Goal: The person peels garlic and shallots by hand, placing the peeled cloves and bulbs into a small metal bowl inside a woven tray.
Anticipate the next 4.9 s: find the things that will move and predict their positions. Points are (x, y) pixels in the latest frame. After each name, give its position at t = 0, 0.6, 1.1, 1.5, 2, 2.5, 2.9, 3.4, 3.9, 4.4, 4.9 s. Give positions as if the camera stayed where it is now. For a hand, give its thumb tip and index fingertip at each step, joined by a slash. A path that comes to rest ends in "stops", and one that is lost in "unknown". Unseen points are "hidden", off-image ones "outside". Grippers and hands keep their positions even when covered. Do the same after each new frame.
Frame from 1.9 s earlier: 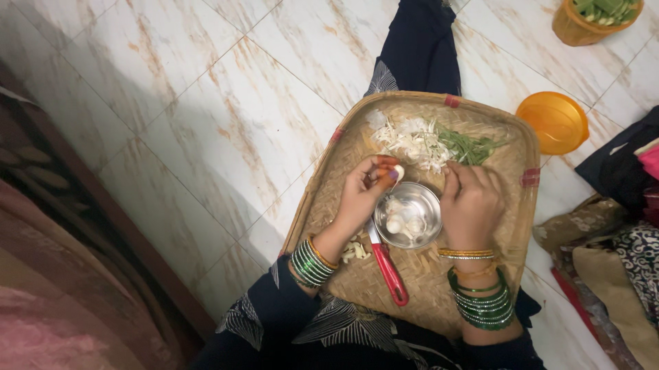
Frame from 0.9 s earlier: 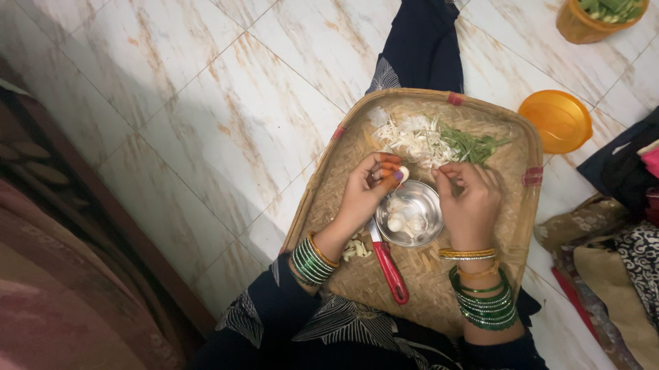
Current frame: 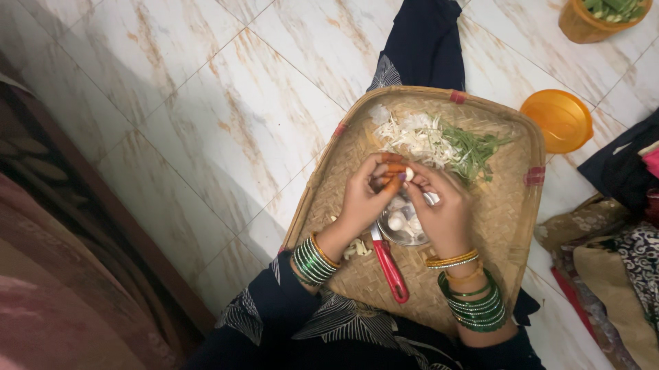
left hand: (400, 178)/(399, 158) (399, 180)/(400, 161) (401, 181)/(393, 160) (397, 179)/(390, 156) (406, 186)/(394, 154) (401, 182)/(400, 158) (403, 192)/(394, 164) (401, 193)/(390, 161) (402, 187)/(389, 160) (400, 186)/(386, 160) (396, 186)/(384, 159)
right hand: (409, 184)/(412, 163) (407, 186)/(410, 165) (407, 189)/(406, 168) (410, 193)/(410, 171) (414, 185)/(415, 167) (419, 182)/(419, 169) (422, 180)/(421, 171) (423, 181)/(421, 170) (418, 183)/(420, 169) (414, 185)/(422, 163) (412, 188)/(420, 163)

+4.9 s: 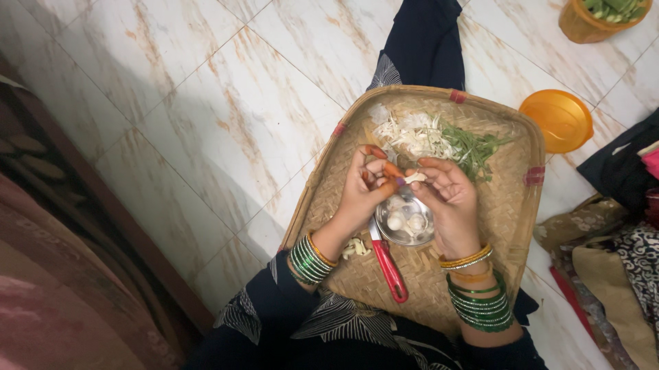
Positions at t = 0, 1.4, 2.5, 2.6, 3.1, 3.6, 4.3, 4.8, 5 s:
small garlic clove: (415, 178) (415, 178) (405, 174) (402, 174) (397, 172) (397, 173) (401, 175) stops
left hand: (396, 184)/(384, 157) (380, 166)/(384, 151) (396, 175)/(402, 164) (393, 175)/(400, 164) (392, 175)/(399, 164) (397, 179)/(398, 171) (399, 179)/(403, 172) stops
right hand: (412, 186)/(421, 161) (410, 187)/(422, 169) (411, 187)/(415, 179) (413, 184)/(414, 177) (408, 183)/(408, 174) (406, 187)/(408, 178) (410, 186)/(413, 183) (427, 179)/(428, 174) (432, 178)/(432, 173)

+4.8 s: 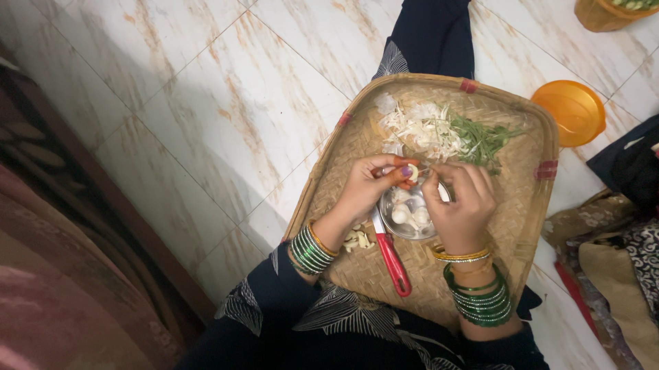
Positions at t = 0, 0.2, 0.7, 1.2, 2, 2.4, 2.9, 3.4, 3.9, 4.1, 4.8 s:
left hand: (407, 171)/(416, 162) (407, 170)/(416, 161) (400, 163)/(408, 153) (400, 162)/(406, 153) (400, 164)/(405, 159) (403, 170)/(410, 163) (401, 167)/(408, 156) (401, 168)/(407, 159) (406, 171)/(414, 160) (404, 176)/(418, 166) (408, 175)/(414, 161)
right hand: (436, 173)/(437, 167) (442, 173)/(442, 167) (464, 161)/(466, 157) (450, 160)/(451, 153) (422, 175)/(420, 166) (430, 170)/(432, 168) (463, 165)/(467, 164) (415, 175)/(420, 164) (417, 177)/(419, 169) (419, 182)/(422, 174) (417, 181)/(423, 173)

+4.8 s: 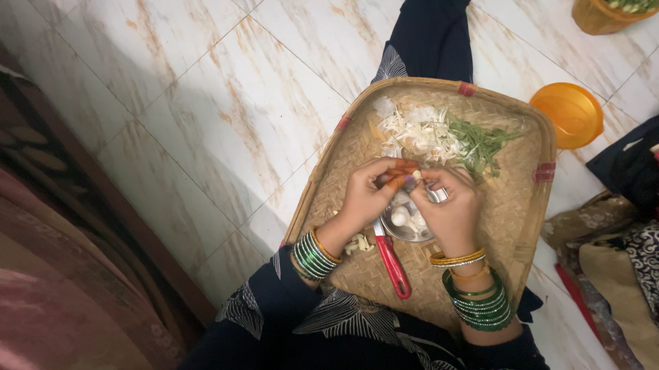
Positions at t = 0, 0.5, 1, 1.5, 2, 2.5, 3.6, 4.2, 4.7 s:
left hand: (406, 178)/(412, 164) (404, 172)/(405, 147) (404, 176)/(407, 151) (405, 176)/(410, 152) (407, 179)/(412, 157) (408, 178)/(410, 155) (407, 176)/(409, 159) (406, 179)/(412, 163) (405, 175)/(408, 156)
right hand: (416, 184)/(422, 176) (418, 182)/(419, 170) (436, 171)/(436, 165) (429, 174)/(433, 154) (422, 179)/(422, 164) (420, 180)/(420, 162) (419, 181)/(420, 162) (424, 181)/(421, 167) (424, 177)/(420, 164)

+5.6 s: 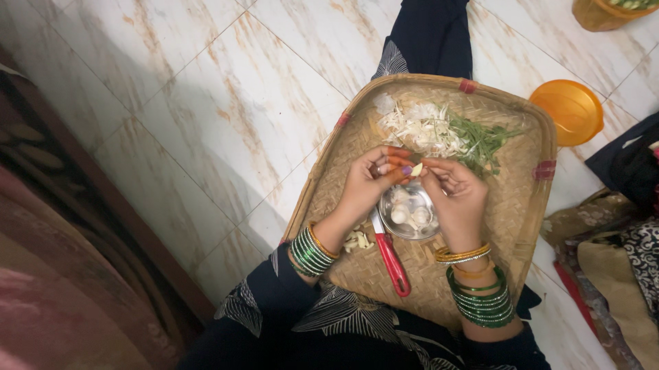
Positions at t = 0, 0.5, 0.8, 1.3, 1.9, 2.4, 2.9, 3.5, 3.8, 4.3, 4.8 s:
small garlic clove: (417, 170) (414, 164) (415, 164) (417, 165) (415, 167) (414, 170) (396, 160) hidden hidden hidden hidden
left hand: (407, 171)/(410, 154) (405, 169)/(408, 154) (405, 167)/(409, 159) (409, 174)/(415, 163) (406, 168)/(414, 159) (405, 171)/(414, 160) (391, 163)/(399, 154) (365, 211)/(369, 211) (365, 214)/(365, 213) (390, 178)/(393, 171) (395, 174)/(400, 163)
right hand: (424, 173)/(426, 160) (421, 173)/(423, 155) (416, 175)/(423, 154) (418, 175)/(425, 155) (418, 175)/(423, 156) (417, 178)/(418, 160) (445, 170)/(449, 150) (463, 166)/(466, 157) (474, 166)/(475, 161) (402, 199)/(405, 187) (410, 196)/(414, 182)

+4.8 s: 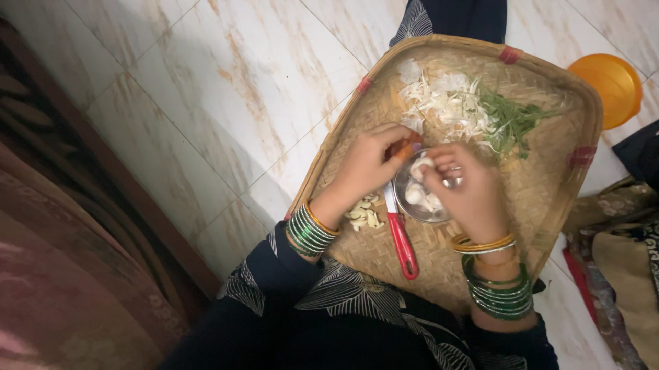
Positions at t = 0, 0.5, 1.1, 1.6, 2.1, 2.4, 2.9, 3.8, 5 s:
small white garlic bulb: (422, 168) (439, 149) (434, 147) (429, 152) (428, 156) (427, 152) (421, 153) stops
left hand: (409, 150)/(415, 138) (425, 160)/(431, 136) (428, 161)/(426, 133) (426, 164)/(427, 139) (424, 165)/(427, 146) (420, 163)/(429, 141) (420, 163)/(419, 146) (422, 161)/(417, 153) (419, 164)/(415, 150)
right hand: (422, 174)/(428, 159) (452, 154)/(447, 133) (439, 158)/(440, 131) (436, 165)/(438, 135) (438, 168)/(437, 142) (437, 165)/(437, 141) (425, 169)/(431, 138) (422, 166)/(427, 142) (446, 159)/(443, 136)

